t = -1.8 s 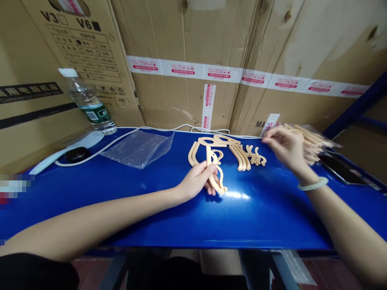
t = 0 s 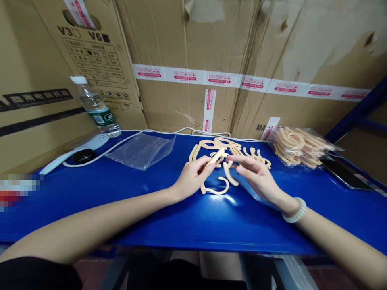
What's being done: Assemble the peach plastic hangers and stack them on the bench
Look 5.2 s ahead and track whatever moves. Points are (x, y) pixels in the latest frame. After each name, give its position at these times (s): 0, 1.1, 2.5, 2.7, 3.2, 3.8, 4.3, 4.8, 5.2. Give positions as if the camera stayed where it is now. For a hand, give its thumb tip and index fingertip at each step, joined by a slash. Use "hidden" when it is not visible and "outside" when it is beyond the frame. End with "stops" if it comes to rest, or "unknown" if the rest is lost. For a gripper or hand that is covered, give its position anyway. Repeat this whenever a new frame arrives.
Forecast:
partly assembled peach hanger: (209, 171) (204, 179) (197, 169) (203, 162) (191, 158) (187, 148) (191, 154) (193, 154) (194, 152)
thin peach hooked hanger piece: hidden hidden (215, 156) (223, 157) (225, 163) (223, 167) (220, 161) (220, 161) hidden
left hand: (215, 164)/(219, 166) (214, 168)/(211, 176) (199, 149)/(196, 147) (199, 156)/(198, 141) (207, 177)/(206, 182) (200, 166)/(204, 170) (188, 165)/(198, 158) (196, 167)/(198, 159) (202, 175)/(202, 157)
right hand: (235, 167)/(229, 159) (229, 174)/(229, 181) (211, 184)/(208, 179) (214, 179)/(213, 177) (211, 182)/(211, 182) (214, 172)/(214, 170) (220, 165)/(215, 163) (219, 164)/(215, 161) (224, 159)/(218, 154)

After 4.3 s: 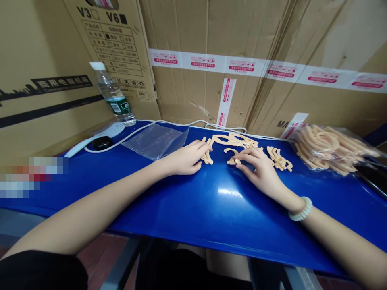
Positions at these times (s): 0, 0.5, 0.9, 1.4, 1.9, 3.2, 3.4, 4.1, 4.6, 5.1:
peach folding hanger: (226, 140) (226, 140) (226, 140) (226, 140) (226, 140) (226, 140) (229, 141) (240, 138) (241, 172) (234, 164)
left hand: (202, 161)/(213, 154) (211, 164)/(212, 155) (217, 173)/(216, 154) (221, 186)/(218, 158) (220, 185)/(218, 159) (218, 156)/(222, 139) (223, 147)/(229, 136) (239, 140)/(246, 125) (240, 174)/(241, 170) (225, 158)/(225, 158)
right hand: (237, 163)/(232, 161) (236, 162)/(231, 159) (241, 158)/(235, 151) (282, 171)/(270, 159) (281, 171)/(274, 165) (296, 150)/(297, 148) (291, 147)/(297, 149) (293, 139)/(290, 140) (250, 174)/(259, 180) (264, 159)/(267, 164)

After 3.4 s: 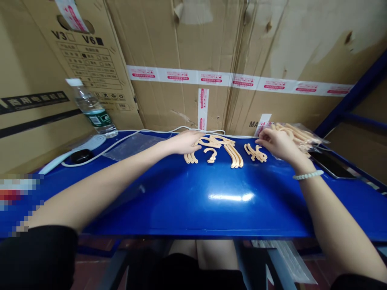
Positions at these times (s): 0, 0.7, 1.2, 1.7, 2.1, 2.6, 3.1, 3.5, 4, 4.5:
peach folding hanger: (209, 142) (219, 138) (219, 167) (212, 161) (217, 169) (201, 193) (200, 196) (198, 193) (197, 183) (203, 184)
thin peach hooked hanger piece: hidden hidden hidden hidden (240, 145) (233, 161) (235, 170) (245, 161) (256, 146) hidden
left hand: (201, 146)/(207, 137) (216, 140)/(220, 126) (214, 166)/(215, 163) (200, 154)/(201, 155) (210, 169)/(208, 171) (215, 174)/(215, 180) (214, 174)/(209, 186) (217, 171)/(212, 185) (213, 165)/(216, 166) (211, 164)/(214, 163)
right hand: (257, 140)/(261, 141) (255, 133)/(255, 135) (221, 165)/(229, 169) (230, 151)/(235, 155) (226, 157)/(230, 155) (218, 169)/(217, 172) (223, 168)/(218, 178) (229, 162)/(222, 167) (262, 150)/(258, 145) (260, 148)/(257, 147)

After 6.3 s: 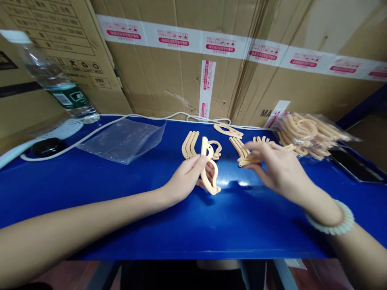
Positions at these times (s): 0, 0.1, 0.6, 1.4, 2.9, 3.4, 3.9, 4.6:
peach folding hanger: (208, 170) (207, 169) (209, 172) (209, 169) (211, 165) (206, 174) (203, 184) (196, 188)
curved peach hanger arm: (263, 155) (264, 150) (257, 152) (251, 152) stops
small peach hanger clip: hidden hidden hidden hidden hidden (233, 167) (228, 173) (282, 130)
left hand: (213, 153)/(213, 169) (213, 154)/(214, 171) (214, 156)/(215, 173) (218, 162)/(216, 162) (214, 163)/(217, 155) (212, 167)/(218, 161) (217, 174)/(207, 173) (216, 162)/(215, 173)
right hand: (249, 160)/(242, 159) (255, 155)/(249, 154) (266, 156)/(252, 157) (271, 161)/(258, 166) (236, 175)/(223, 163) (231, 168)/(226, 172) (224, 174)/(230, 189) (277, 129)/(274, 131)

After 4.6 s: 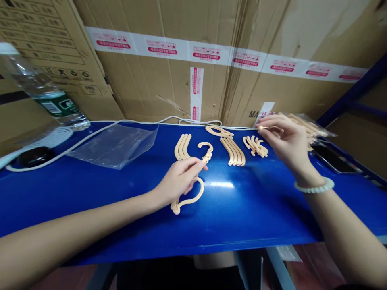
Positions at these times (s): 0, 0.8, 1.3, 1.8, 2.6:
peach folding hanger: (187, 187) (188, 183) (193, 173) (204, 175) (168, 131)
thin peach hooked hanger piece: hidden hidden (210, 159) (230, 158) (236, 156)
small peach hanger clip: (264, 129) (254, 149) hidden hidden hidden
left hand: (206, 161)/(206, 171) (196, 154)/(195, 158) (194, 149)/(192, 149) (210, 178)/(209, 175) (179, 148)/(180, 153)
right hand: (259, 128)/(257, 130) (257, 146)/(246, 149) (208, 190)/(206, 185) (211, 186)/(213, 179) (226, 158)/(226, 155)

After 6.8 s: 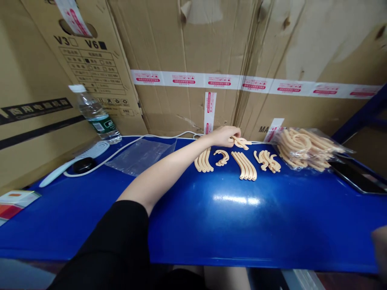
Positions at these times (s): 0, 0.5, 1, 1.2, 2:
peach folding hanger: (239, 142) (231, 180) (221, 176) (217, 173) (223, 174)
left hand: (231, 144)/(238, 140) (220, 181)/(229, 163) (216, 171)/(220, 168) (209, 164)/(211, 164) (217, 173)/(214, 176)

